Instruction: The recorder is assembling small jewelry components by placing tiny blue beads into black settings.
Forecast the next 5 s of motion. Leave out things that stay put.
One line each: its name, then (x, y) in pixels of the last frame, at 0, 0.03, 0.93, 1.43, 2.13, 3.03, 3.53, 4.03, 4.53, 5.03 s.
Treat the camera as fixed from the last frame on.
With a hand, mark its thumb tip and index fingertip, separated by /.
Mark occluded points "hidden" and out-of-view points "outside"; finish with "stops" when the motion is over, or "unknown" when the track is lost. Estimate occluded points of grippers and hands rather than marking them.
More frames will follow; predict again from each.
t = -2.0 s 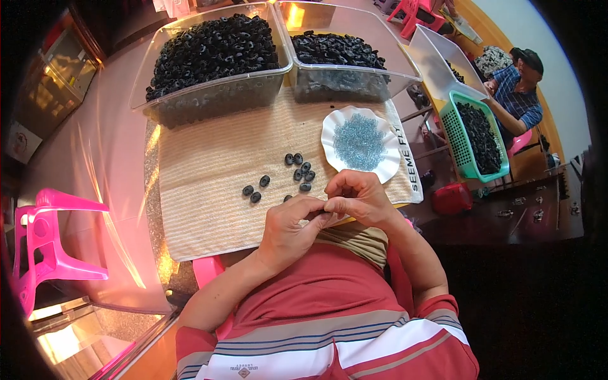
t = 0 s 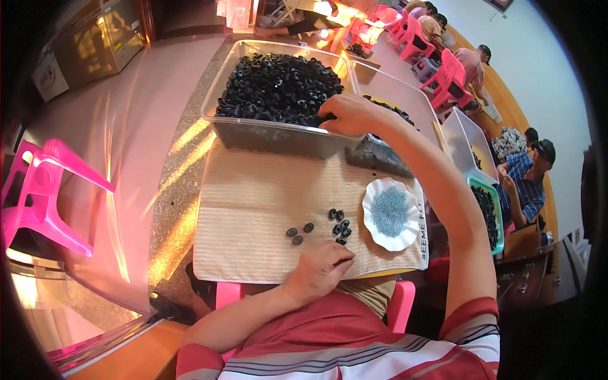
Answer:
left hand: (348, 260)/(349, 254) (348, 261)/(349, 255) (336, 246)/(334, 232) (334, 246)/(330, 228) (336, 246)/(331, 229) (326, 244)/(329, 231) (327, 245)/(333, 235) (325, 239)/(325, 230) (325, 242)/(325, 232) (330, 247)/(333, 240)
right hand: (319, 126)/(322, 114) (315, 129)/(318, 116) (293, 126)/(289, 102) (291, 124)/(288, 104) (299, 117)/(294, 98) (337, 229)/(324, 233) (340, 234)/(326, 232) (349, 225)/(333, 228) (377, 218)/(344, 216) (381, 217)/(348, 213)

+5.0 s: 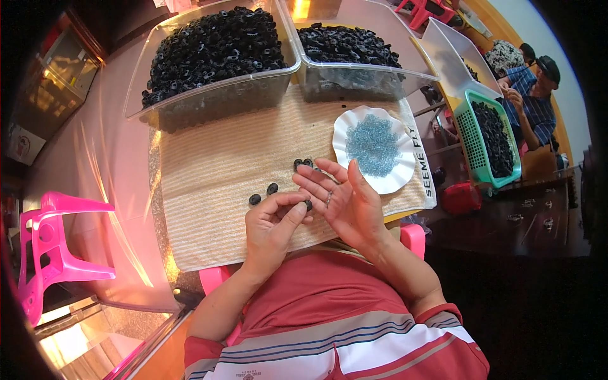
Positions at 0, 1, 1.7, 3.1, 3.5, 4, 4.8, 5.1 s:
left hand: (302, 207)/(305, 197) (316, 215)/(312, 210) (316, 214)/(312, 209) (314, 212)/(309, 208) (307, 201)/(308, 199) (307, 201)/(311, 194) (308, 201)/(309, 196) (301, 197)/(302, 194)
right hand: (358, 158)/(317, 161) (318, 195)/(294, 181) (331, 183)/(305, 179) (325, 188)/(305, 185) (313, 204)/(302, 191) (317, 203)/(306, 194) (315, 194)/(314, 201) (330, 180)/(325, 182)

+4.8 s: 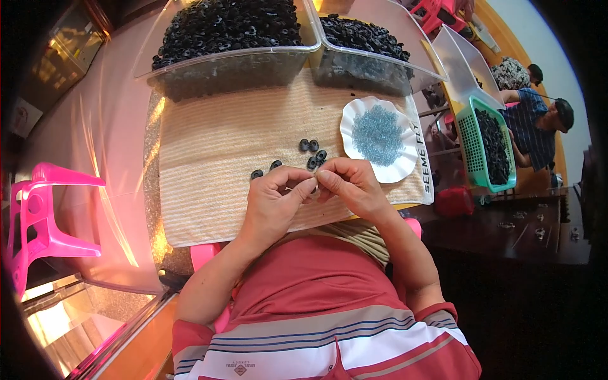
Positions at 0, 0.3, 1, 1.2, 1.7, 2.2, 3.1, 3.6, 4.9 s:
small black oval setting: (315, 187) (306, 184) (317, 182) (319, 183) (319, 185) (323, 189) (324, 191) (326, 195) (322, 198)
left hand: (311, 181)/(313, 177) (305, 176)/(305, 174) (312, 185)/(311, 176) (315, 189)/(315, 179) (316, 192)/(315, 178) (320, 198)/(319, 179) (319, 199)/(319, 180) (320, 202)/(321, 182) (319, 206)/(321, 188)
right hand: (319, 175)/(316, 183) (335, 162)/(330, 164) (327, 183)/(323, 181) (325, 184)/(323, 183) (324, 195)/(322, 181) (330, 198)/(327, 180) (327, 202)/(324, 186) (326, 208)/(324, 190) (326, 204)/(323, 196)

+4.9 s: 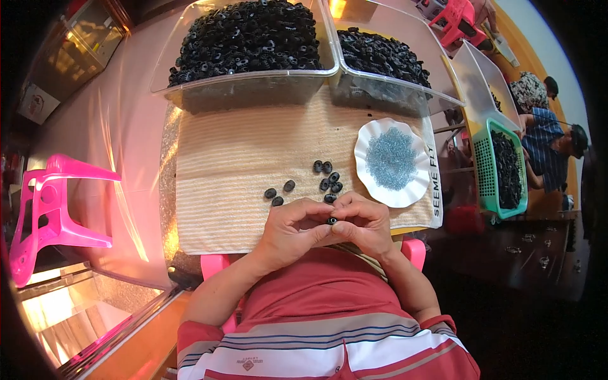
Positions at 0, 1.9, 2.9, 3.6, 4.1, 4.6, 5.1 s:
left hand: (328, 228)/(331, 210) (353, 253)/(356, 246) (348, 245)/(350, 235) (347, 241)/(348, 230) (347, 239)/(348, 228) (348, 238)/(349, 227) (344, 233)/(345, 221)
right hand: (334, 226)/(332, 218) (335, 201)/(332, 192) (258, 86)/(248, 58) (246, 87)/(239, 69) (252, 79)/(241, 63) (246, 83)/(236, 65) (247, 88)/(234, 73)

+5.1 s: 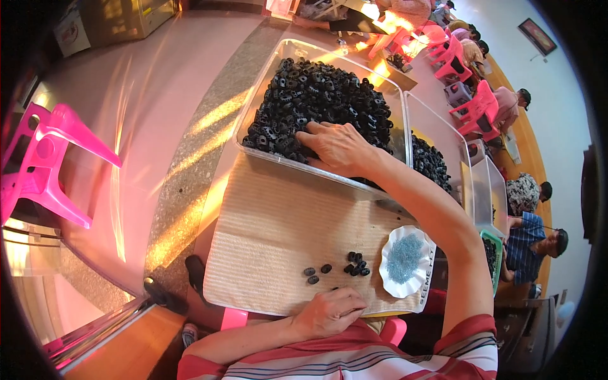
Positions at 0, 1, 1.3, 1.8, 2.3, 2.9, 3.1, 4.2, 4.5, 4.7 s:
handful of black plastic settings: hidden (306, 141) (323, 129) (348, 169) (316, 231) (320, 240) stops
small black oval setting: hidden hidden hidden hidden hidden hidden hidden (337, 244) (357, 263) (358, 275)
left hand: (359, 312)/(363, 304) (360, 314)/(364, 306) (360, 315)/(364, 307) (361, 318)/(365, 312) (361, 321)/(365, 317) (362, 321)/(366, 317) (362, 320)/(366, 316) (360, 317)/(365, 312) (358, 309)/(361, 303) (350, 295)/(355, 288)
right hand: (310, 161)/(302, 139) (314, 147)/(315, 139) (309, 134)/(326, 132) (319, 178)/(339, 171) (308, 246)/(317, 239) (318, 262)/(322, 246) (321, 256)/(325, 244) (335, 247)/(336, 239) (354, 266)/(356, 259) (357, 277)/(359, 271)

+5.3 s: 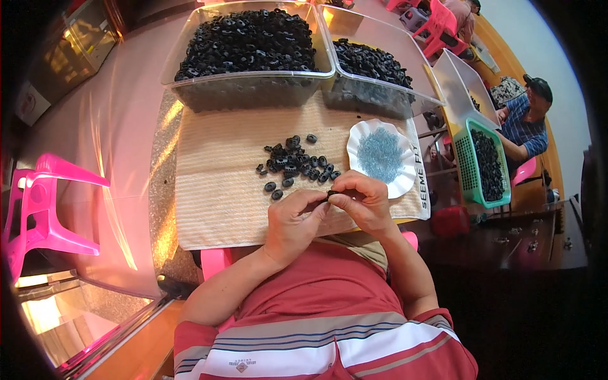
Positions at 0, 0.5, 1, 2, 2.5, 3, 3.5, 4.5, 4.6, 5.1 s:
small black oval setting: (333, 194) (330, 198) (327, 203) (328, 200) (327, 203) (323, 204) (322, 205) (323, 204) (324, 204) (325, 210)
right hand: (330, 200)/(334, 192) (331, 202)/(331, 197) (330, 205)/(330, 203) (336, 197)/(328, 195) (335, 200)/(327, 197) (331, 200)/(324, 199) (331, 202)/(325, 200) (333, 199)/(327, 199) (334, 200)/(327, 199) (331, 203)/(327, 204)

